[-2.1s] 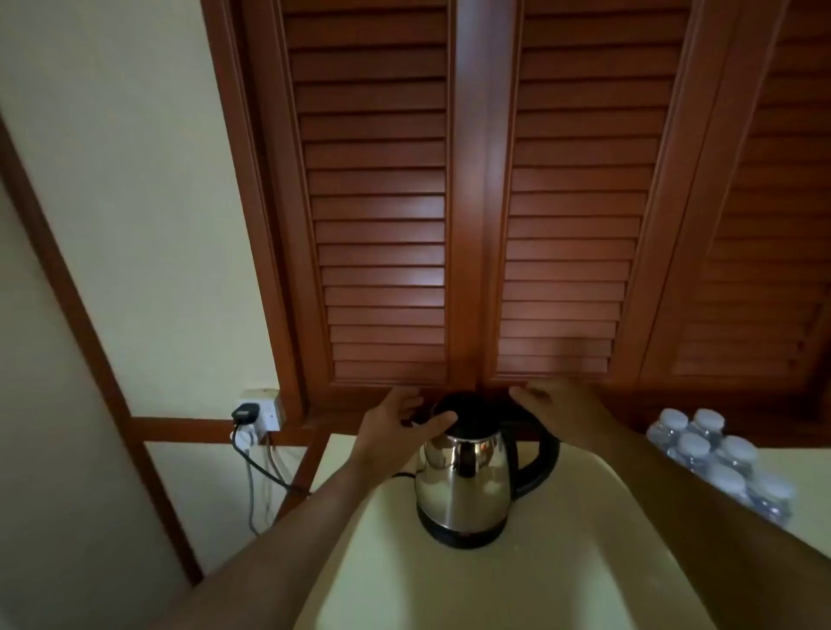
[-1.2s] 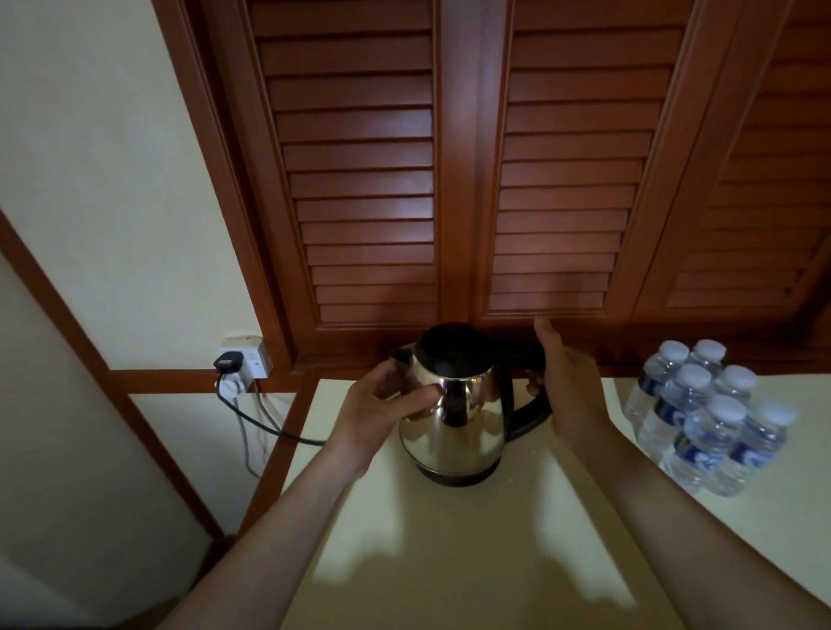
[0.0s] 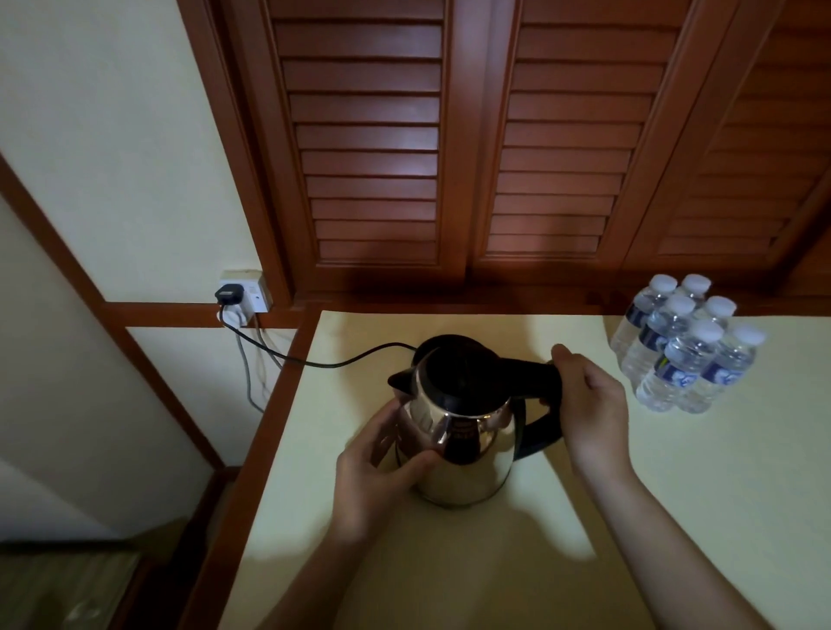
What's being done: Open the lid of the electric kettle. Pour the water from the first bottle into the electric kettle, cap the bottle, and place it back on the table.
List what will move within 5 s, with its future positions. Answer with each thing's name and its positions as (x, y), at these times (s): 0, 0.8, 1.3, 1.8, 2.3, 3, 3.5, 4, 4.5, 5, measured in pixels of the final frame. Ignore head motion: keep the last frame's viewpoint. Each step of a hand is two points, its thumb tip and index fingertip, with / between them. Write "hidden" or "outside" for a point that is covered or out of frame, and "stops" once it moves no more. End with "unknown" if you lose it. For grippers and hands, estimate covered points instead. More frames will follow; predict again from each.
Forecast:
clear water bottle with blue label: (677, 369) (677, 369) (677, 369) (677, 369) (677, 369) (686, 369) (692, 421) (583, 496) (434, 493) (430, 490)
white bottle cap: (705, 331) (705, 331) (705, 331) (705, 331) (705, 331) (704, 357) (704, 377) (638, 455) (451, 445) (447, 446)
left hand: (430, 461)/(406, 399) (439, 470)/(408, 400) (436, 460)/(414, 393) (433, 453)/(425, 408) (576, 530)/(535, 513) (707, 400)/(663, 371) (712, 455)/(680, 439) (615, 559)/(579, 528) (456, 558)/(426, 498) (449, 551)/(417, 490)
right hand: (559, 348)/(549, 390) (461, 359)/(501, 377) (556, 324)/(589, 377) (584, 347)/(549, 356) (713, 387)/(696, 387) (723, 340)/(721, 338) (713, 388)/(725, 381) (630, 462)/(643, 469) (424, 443)/(453, 440) (424, 459)/(431, 439)

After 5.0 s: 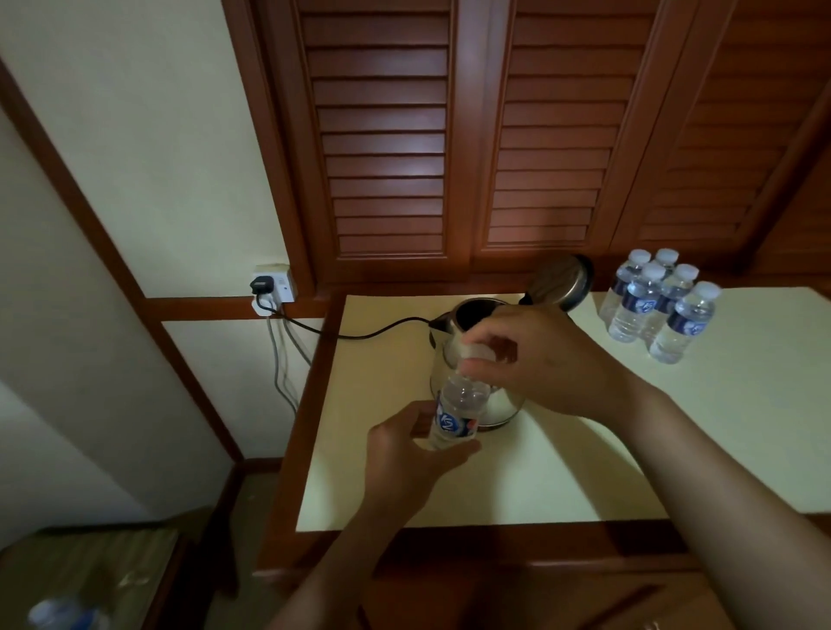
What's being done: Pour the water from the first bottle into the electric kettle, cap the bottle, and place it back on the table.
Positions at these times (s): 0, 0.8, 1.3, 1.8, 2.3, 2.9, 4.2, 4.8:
clear water bottle with blue label: (458, 409) (409, 371) (407, 310) (410, 297) (409, 301) (406, 301) (413, 297) (414, 296)
white bottle cap: (476, 355) (545, 439) stops
left hand: (477, 448)/(449, 409) (436, 403)/(407, 380) (415, 338)/(394, 306) (399, 325)/(395, 286) (394, 325)/(393, 284) (388, 327)/(390, 283) (393, 321)/(396, 275) (393, 316)/(398, 270)
right hand: (460, 362)/(464, 353) (529, 450)/(543, 443) (533, 442)/(539, 422) (535, 436)/(537, 430) (538, 440)/(539, 421) stops

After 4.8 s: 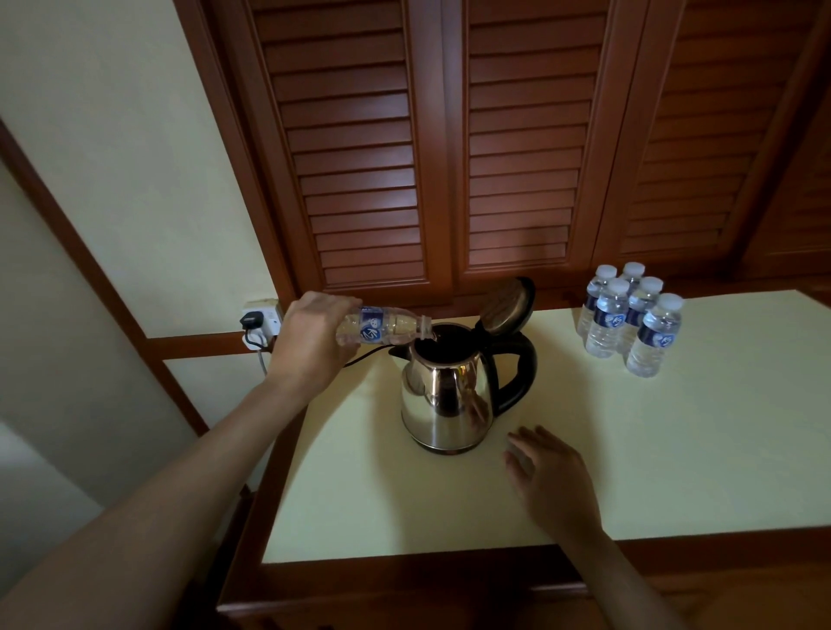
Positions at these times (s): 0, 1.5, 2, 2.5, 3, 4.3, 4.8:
clear water bottle with blue label: (375, 326) (410, 301) (363, 357) (393, 437) (401, 441) (404, 444) (428, 464)
white bottle cap: (518, 457) (518, 456) (517, 457) (517, 457) (464, 419) (395, 406) (418, 428)
left hand: (354, 346)/(355, 303) (380, 301)/(394, 265) (377, 388)/(351, 358) (415, 467)/(393, 440) (420, 471)/(401, 442) (427, 482)/(400, 450) (451, 507)/(418, 479)
right hand: (511, 461)/(512, 441) (512, 460)/(511, 442) (508, 465)/(518, 444) (512, 462)/(514, 445) (469, 425)/(461, 410) (382, 414)/(400, 403) (391, 427)/(439, 421)

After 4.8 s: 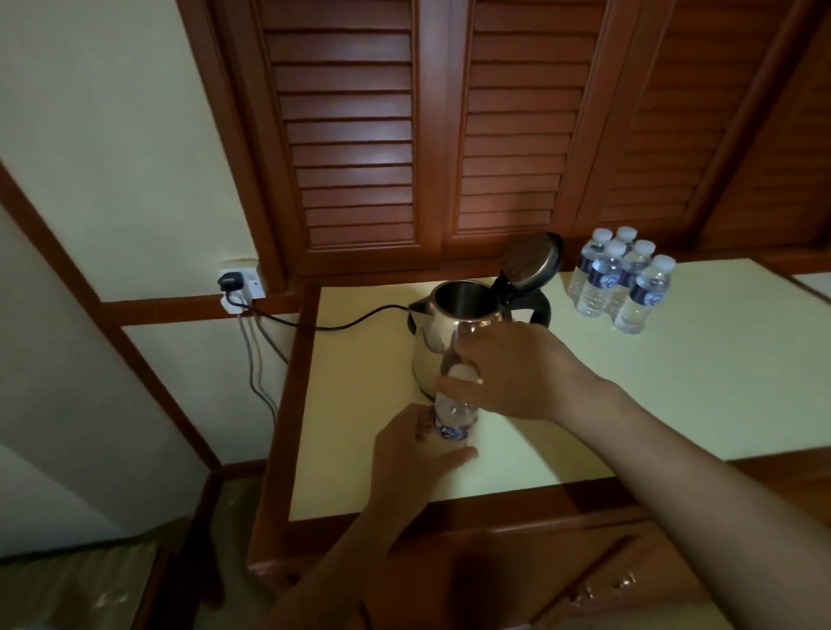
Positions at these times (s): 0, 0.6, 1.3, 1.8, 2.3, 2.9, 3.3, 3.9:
clear water bottle with blue label: (454, 416) (733, 372) (753, 324) (699, 274) (679, 260) stops
white bottle cap: (462, 377) (775, 327) (782, 287) (714, 238) (695, 228) stops
left hand: (476, 454)/(443, 430) (750, 418)/(723, 397) (744, 354)/(772, 331) (704, 296)/(689, 282) (680, 277)/(679, 261) (699, 265)/(672, 251) (689, 266)/(671, 248) (712, 325)/(694, 315)
right hand: (436, 376)/(472, 371) (737, 394)/(745, 373) (748, 353)/(753, 325) (708, 292)/(705, 276) (675, 281)/(682, 259) (676, 280)/(673, 271) (676, 277)/(672, 270) (708, 305)/(709, 294)

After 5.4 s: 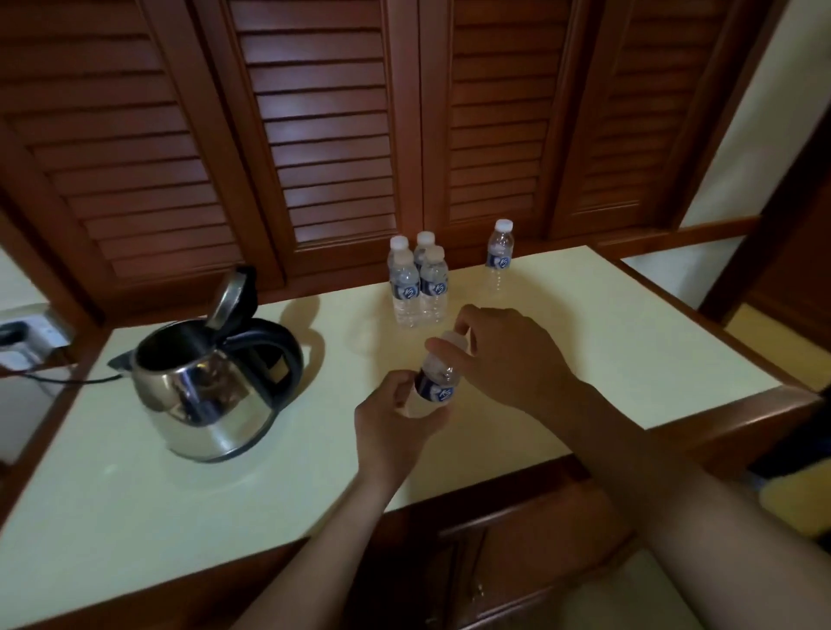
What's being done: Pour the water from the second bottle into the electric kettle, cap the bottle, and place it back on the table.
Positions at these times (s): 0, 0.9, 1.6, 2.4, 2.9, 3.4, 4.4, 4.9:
clear water bottle with blue label: (436, 382) (260, 442) (149, 451) (76, 343) (97, 331) (91, 332) (89, 330) (95, 325)
white bottle cap: (453, 343) (220, 412) (284, 452) (290, 448) stops
left hand: (450, 411)/(425, 388) (252, 491)/(230, 462) (150, 488)/(125, 456) (73, 379)/(39, 346) (76, 365)/(54, 317) (65, 360)/(45, 311) (59, 359)/(39, 305) (55, 357)/(43, 304)
right hand: (430, 340)/(463, 337) (177, 432)/(206, 402) (266, 468)/(285, 450) (275, 458)/(291, 444) (283, 460)/(294, 455) (274, 456)/(288, 439) (283, 461)/(292, 446) (286, 461)/(294, 453)

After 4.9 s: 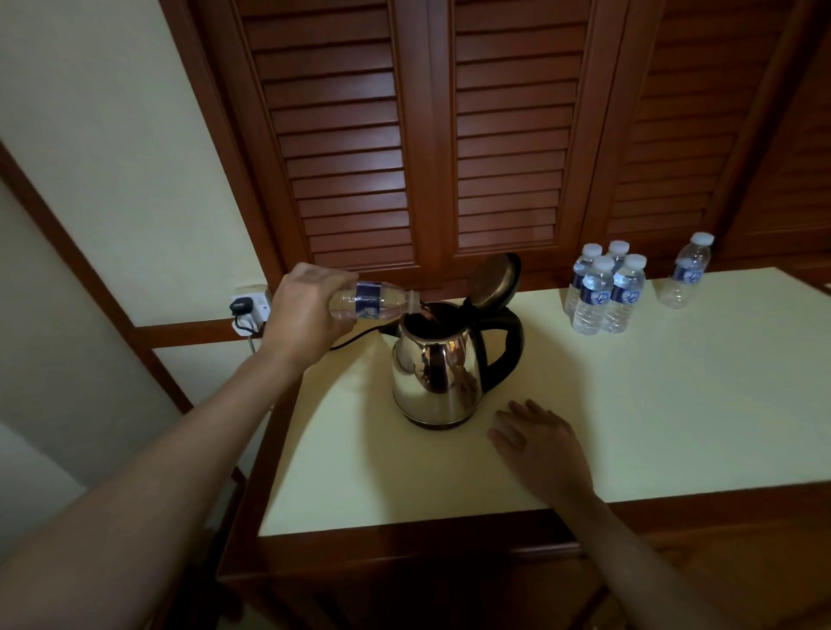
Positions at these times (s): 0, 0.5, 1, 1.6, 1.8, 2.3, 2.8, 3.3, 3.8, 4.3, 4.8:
clear water bottle with blue label: (367, 300) (373, 297) (389, 285) (397, 289) (383, 303) (387, 415) (397, 425) (399, 426) (398, 426) (423, 439) (694, 422)
white bottle cap: (503, 429) (502, 429) (504, 429) (504, 430) (506, 430) (503, 427) (439, 387) (392, 393) (379, 393) (434, 403) (702, 374)
left hand: (350, 321)/(350, 278) (354, 313)/(360, 274) (363, 288)/(375, 254) (370, 280)/(387, 256) (364, 314)/(364, 277) (411, 440)/(385, 415) (412, 455)/(391, 426) (416, 453)/(393, 425) (416, 454)/(392, 429) (443, 471)/(424, 440) (729, 482)/(678, 423)
right hand: (499, 440)/(505, 434) (498, 435)/(500, 428) (499, 437)/(503, 431) (498, 436)/(501, 427) (497, 433)/(500, 426) (492, 434)/(504, 418) (430, 394)/(434, 377) (395, 396)/(372, 381) (355, 392)/(395, 386) (414, 429)/(447, 426) (718, 441)/(711, 432)

